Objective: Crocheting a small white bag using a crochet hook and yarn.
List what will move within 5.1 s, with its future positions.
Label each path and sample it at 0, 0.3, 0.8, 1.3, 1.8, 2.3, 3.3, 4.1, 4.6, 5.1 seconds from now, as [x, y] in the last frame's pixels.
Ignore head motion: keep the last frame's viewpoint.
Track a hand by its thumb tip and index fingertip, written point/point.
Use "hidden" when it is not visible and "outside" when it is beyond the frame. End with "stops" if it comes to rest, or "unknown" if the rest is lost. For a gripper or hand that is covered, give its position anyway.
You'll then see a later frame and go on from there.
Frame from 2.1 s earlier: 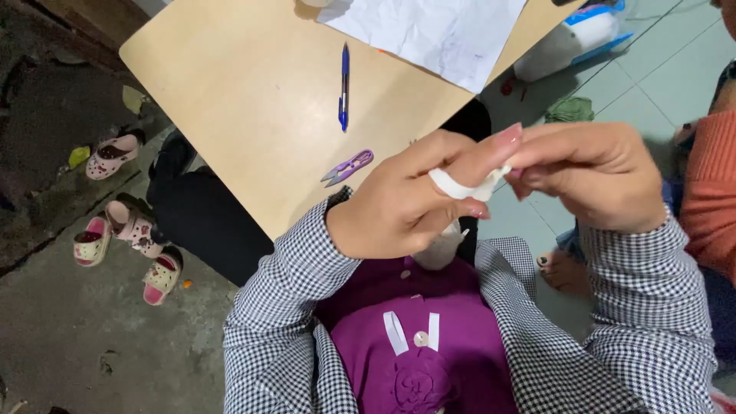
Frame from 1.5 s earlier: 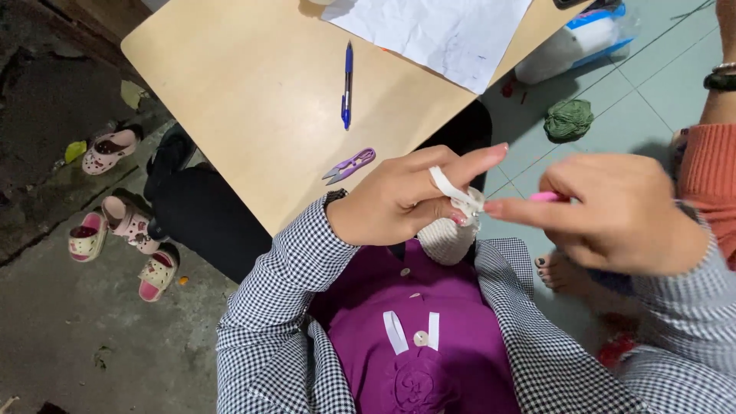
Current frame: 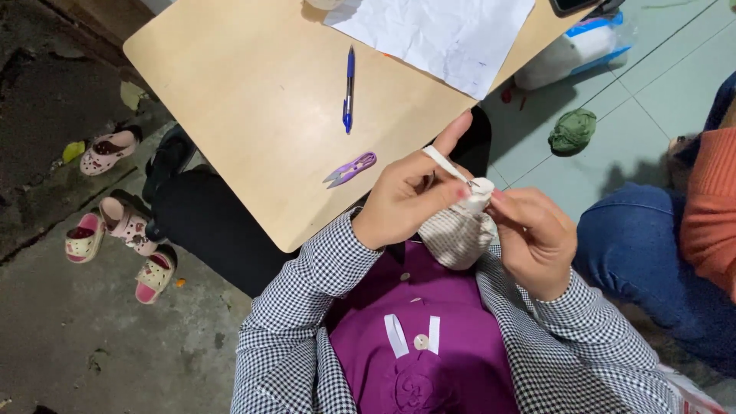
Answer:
pink-handled crochet hook: [492, 198] [483, 204] [485, 208] [487, 212] [477, 223] [501, 208] [471, 214] [461, 219] [453, 214] [443, 222]
small white crocheted bag piece: [474, 198] [459, 202] [439, 211] [435, 210] [445, 220] [463, 204] [451, 201] [432, 213] [431, 213] [417, 211]
left hand: [470, 191]/[478, 174] [461, 171]/[473, 131] [430, 160]/[446, 131] [444, 151]/[460, 133] [486, 183]/[462, 219] [459, 210]/[460, 202] [447, 203]/[453, 164] [408, 215]/[389, 188] [404, 214]/[422, 202] [441, 226]/[418, 170]
right hand: [491, 209]/[491, 199] [481, 212]/[476, 202] [463, 218]/[447, 198] [488, 214]/[453, 207] [520, 232]/[470, 224] [544, 218]/[500, 206] [473, 215]/[467, 190] [463, 223]/[450, 199] [459, 217]/[442, 193] [445, 221]/[429, 190]

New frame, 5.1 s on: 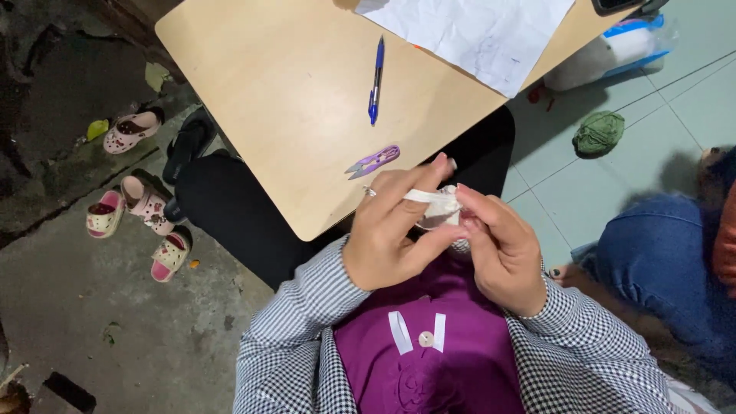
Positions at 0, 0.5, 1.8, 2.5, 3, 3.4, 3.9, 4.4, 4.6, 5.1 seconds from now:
pink-handled crochet hook: [469, 221] [451, 228] [461, 212] [478, 207] [503, 203] [516, 210] [513, 204] [511, 208] [509, 210] [511, 217]
small white crocheted bag piece: [444, 208] [438, 216] [443, 206] [442, 193] [451, 189] [463, 191] [463, 189] [461, 192] [461, 194] [467, 205]
left hand: [468, 225]/[450, 165] [447, 225]/[408, 135] [452, 211]/[444, 158] [447, 199]/[434, 187] [451, 191]/[439, 114] [465, 192]/[476, 184] [462, 190]/[478, 186] [463, 192]/[480, 194] [463, 192]/[481, 192] [463, 204]/[484, 186]
right hand: [470, 220]/[458, 187] [459, 228]/[466, 207] [469, 210]/[472, 212] [477, 212]/[483, 206] [504, 212]/[506, 204] [522, 214]/[515, 205] [519, 210]/[512, 201] [516, 217]/[512, 205] [513, 216]/[512, 209] [512, 221]/[508, 209]

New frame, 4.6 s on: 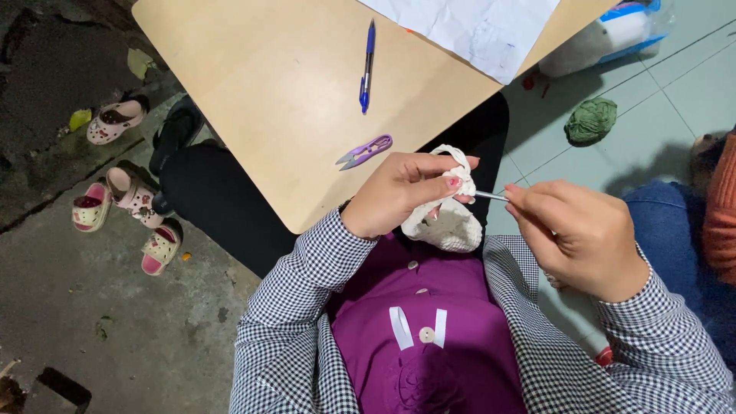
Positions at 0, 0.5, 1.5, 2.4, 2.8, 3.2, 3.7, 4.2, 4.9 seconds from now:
pink-handled crochet hook: [506, 200] [507, 207] [507, 201] [511, 195] [497, 186] [489, 200] [502, 185] [534, 169] [544, 163]
small white crocheted bag piece: [457, 184] [462, 195] [467, 204] [467, 193] [462, 189] [459, 204] [466, 177] [494, 163] [505, 166]
left hand: [459, 182]/[476, 181] [458, 194]/[479, 175] [464, 203]/[484, 190] [465, 195]/[483, 172] [465, 190]/[485, 151] [464, 201]/[473, 151] [478, 186]/[464, 166] [502, 165]/[512, 140] [496, 163]/[496, 68]
right hand: [509, 206]/[508, 199] [508, 211]/[504, 199] [522, 199]/[491, 205] [507, 200]/[494, 180] [503, 186]/[486, 160] [492, 206]/[474, 177] [507, 195]/[492, 169] [541, 173]/[522, 150] [496, 182]/[498, 143]

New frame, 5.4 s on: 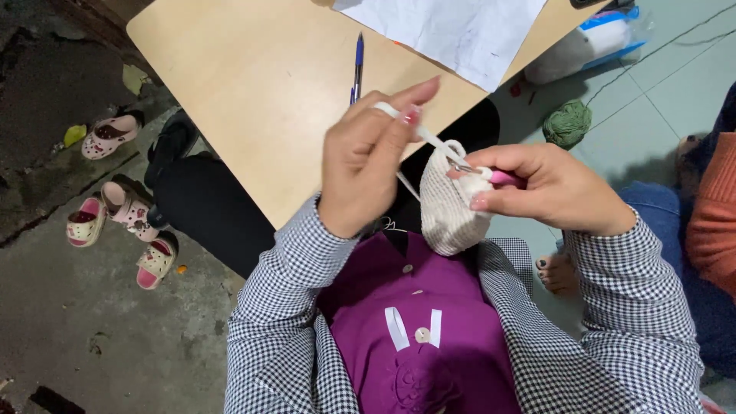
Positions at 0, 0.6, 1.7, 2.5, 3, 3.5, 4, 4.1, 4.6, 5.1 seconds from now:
pink-handled crochet hook: [499, 177] [482, 173] [491, 170] [492, 174] [512, 179] [517, 198] [517, 196] [510, 195] [483, 181] [463, 181]
small white crocheted bag piece: [471, 190] [442, 173] [464, 153] [451, 166] [455, 176] [456, 187] [475, 194] [472, 193] [446, 178] [433, 182]
left hand: [414, 113]/[422, 141] [451, 197]/[447, 121] [469, 162]/[477, 115] [465, 174]/[460, 106] [463, 186]/[474, 127] [464, 193]/[486, 155] [488, 207]/[495, 178] [488, 206]/[494, 175] [459, 175]/[469, 143] [448, 191]/[452, 147]
right hand: [477, 205]/[456, 169] [467, 192]/[445, 139] [498, 166]/[491, 138] [495, 177]/[497, 169] [529, 187]/[515, 180] [548, 203]/[520, 199] [519, 201]/[504, 170] [515, 198]/[496, 175] [489, 182]/[476, 159] [470, 179]/[453, 149]

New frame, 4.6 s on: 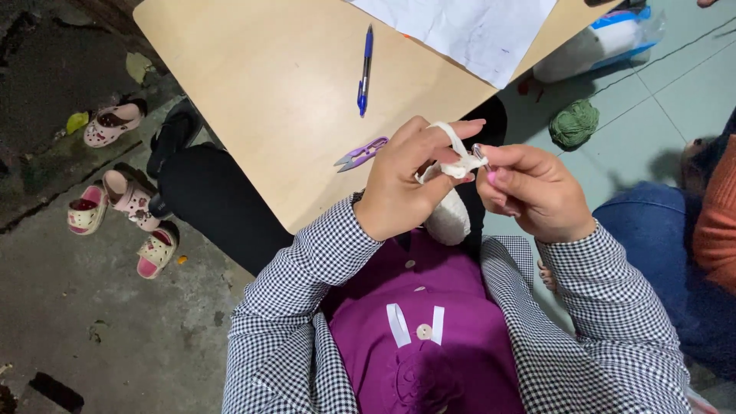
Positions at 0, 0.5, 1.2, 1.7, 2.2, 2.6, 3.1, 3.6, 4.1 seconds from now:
pink-handled crochet hook: [491, 175] [470, 175] [454, 202] [532, 232] [551, 244] [536, 234] [498, 214] [513, 217] [509, 217]
small white crocheted bag piece: [453, 170] [440, 174] [424, 215] [458, 230] [484, 227] [485, 223] [460, 214] [454, 212] [453, 218]
left hand: [467, 168]/[479, 135] [456, 183]/[462, 137] [423, 210]/[435, 156] [465, 235]/[477, 194] [484, 238]/[498, 217] [480, 237]/[501, 216] [474, 218]/[461, 203] [461, 215]/[449, 193] [454, 213]/[450, 173]
right hand: [496, 176]/[485, 152] [477, 173]/[461, 142] [471, 203]/[441, 203] [539, 245]/[487, 224] [572, 255]/[508, 229] [545, 254]/[505, 222] [510, 225]/[482, 203] [520, 227]/[476, 197] [516, 215]/[468, 200]

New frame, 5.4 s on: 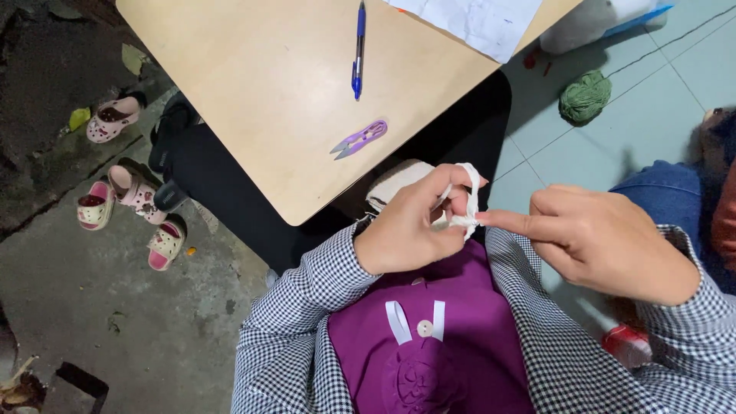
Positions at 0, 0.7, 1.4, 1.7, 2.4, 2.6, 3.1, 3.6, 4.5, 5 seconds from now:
pink-handled crochet hook: [495, 221] [496, 197] [516, 219] [520, 228] [482, 176] [487, 214] [447, 172] [438, 168] [403, 168] [416, 189]
small white crocheted bag piece: [460, 222] [457, 203] [471, 211] [475, 222] [449, 186] [466, 231] [425, 186] [406, 183] [389, 190] [391, 205]
left hand: [463, 232]/[479, 188] [469, 213]/[471, 174] [474, 217]/[482, 205] [472, 225]/[485, 202] [405, 197]/[406, 152] [356, 196]/[386, 163] [395, 203]/[390, 152] [383, 196]/[390, 196] [387, 183]/[383, 162] [389, 201]/[377, 200]
right hand: [535, 231]/[480, 212] [521, 213]/[479, 190] [533, 221]/[490, 221] [534, 230]/[496, 233] [441, 208]/[436, 182] [465, 254]/[466, 251] [433, 203]/[420, 194] [420, 187]/[418, 175] [407, 167]/[394, 155] [457, 177]/[402, 188]

